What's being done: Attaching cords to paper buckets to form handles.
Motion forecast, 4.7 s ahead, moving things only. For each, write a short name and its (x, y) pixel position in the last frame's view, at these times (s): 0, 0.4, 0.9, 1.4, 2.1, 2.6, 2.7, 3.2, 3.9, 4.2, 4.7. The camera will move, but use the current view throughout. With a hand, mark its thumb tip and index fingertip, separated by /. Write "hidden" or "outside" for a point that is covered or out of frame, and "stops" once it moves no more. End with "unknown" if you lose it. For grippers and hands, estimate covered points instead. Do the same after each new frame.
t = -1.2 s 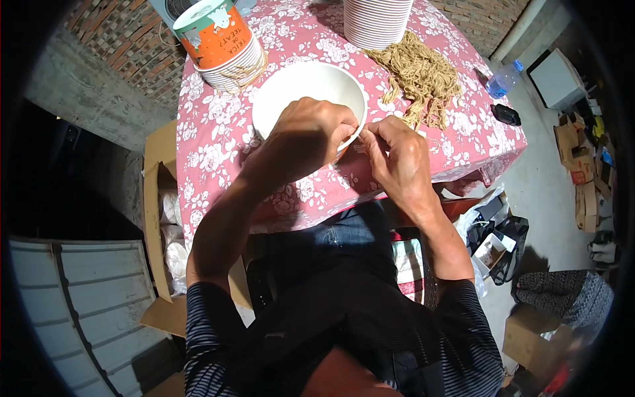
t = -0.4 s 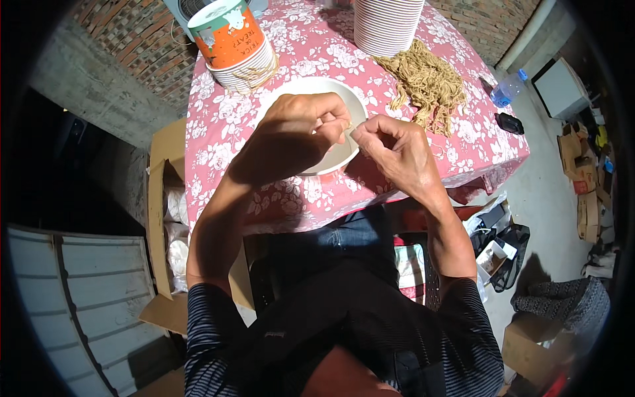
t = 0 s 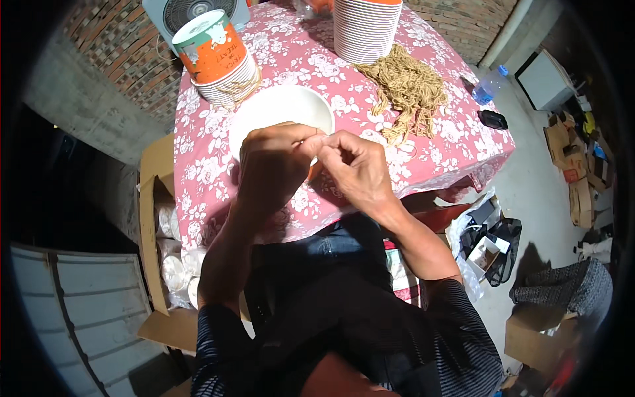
orange paper bucket with white interior: (283, 128) (277, 126) (302, 118) (299, 118) (301, 117) (307, 122) stops
tan twine cord: hidden hidden hidden (335, 145) (336, 142) (346, 149) (344, 148) (343, 148) (347, 148) (351, 148) (354, 147)
left hand: (320, 143)/(316, 143) (316, 135)/(322, 137) (338, 139)/(334, 146) (341, 133)/(333, 145) (343, 154)/(343, 140) (337, 152)/(334, 147) (336, 150)/(333, 147) (335, 138)/(333, 136) (338, 147)/(340, 129) (341, 144)/(344, 115) (338, 139)/(341, 120)
right hand: (321, 149)/(316, 154) (323, 152)/(320, 134) (369, 133)/(359, 137) (342, 158)/(347, 146) (351, 151)/(352, 158) (346, 151)/(343, 146) (346, 151)/(343, 148) (349, 153)/(349, 150) (356, 149)/(356, 151) (355, 148)/(355, 148) (367, 147)/(370, 147)

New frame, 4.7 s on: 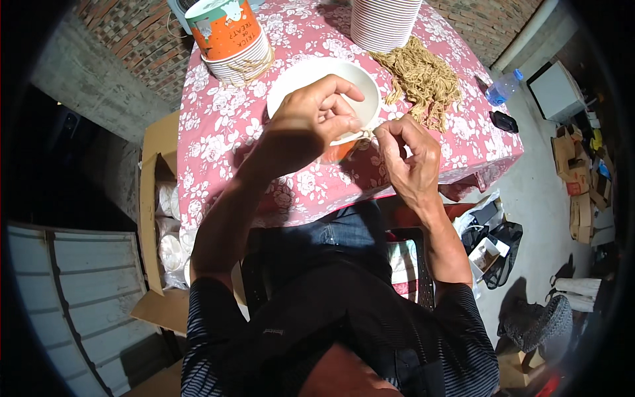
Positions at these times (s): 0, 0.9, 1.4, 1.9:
tan twine cord: (368, 132) (385, 131) hidden hidden
left hand: (353, 123)/(357, 103) (343, 145)/(344, 140) (289, 124)/(288, 116) (370, 137)/(368, 114)
right hand: (380, 133)/(384, 134) (448, 111)/(441, 128) (491, 106)/(487, 72) (467, 74)/(455, 68)

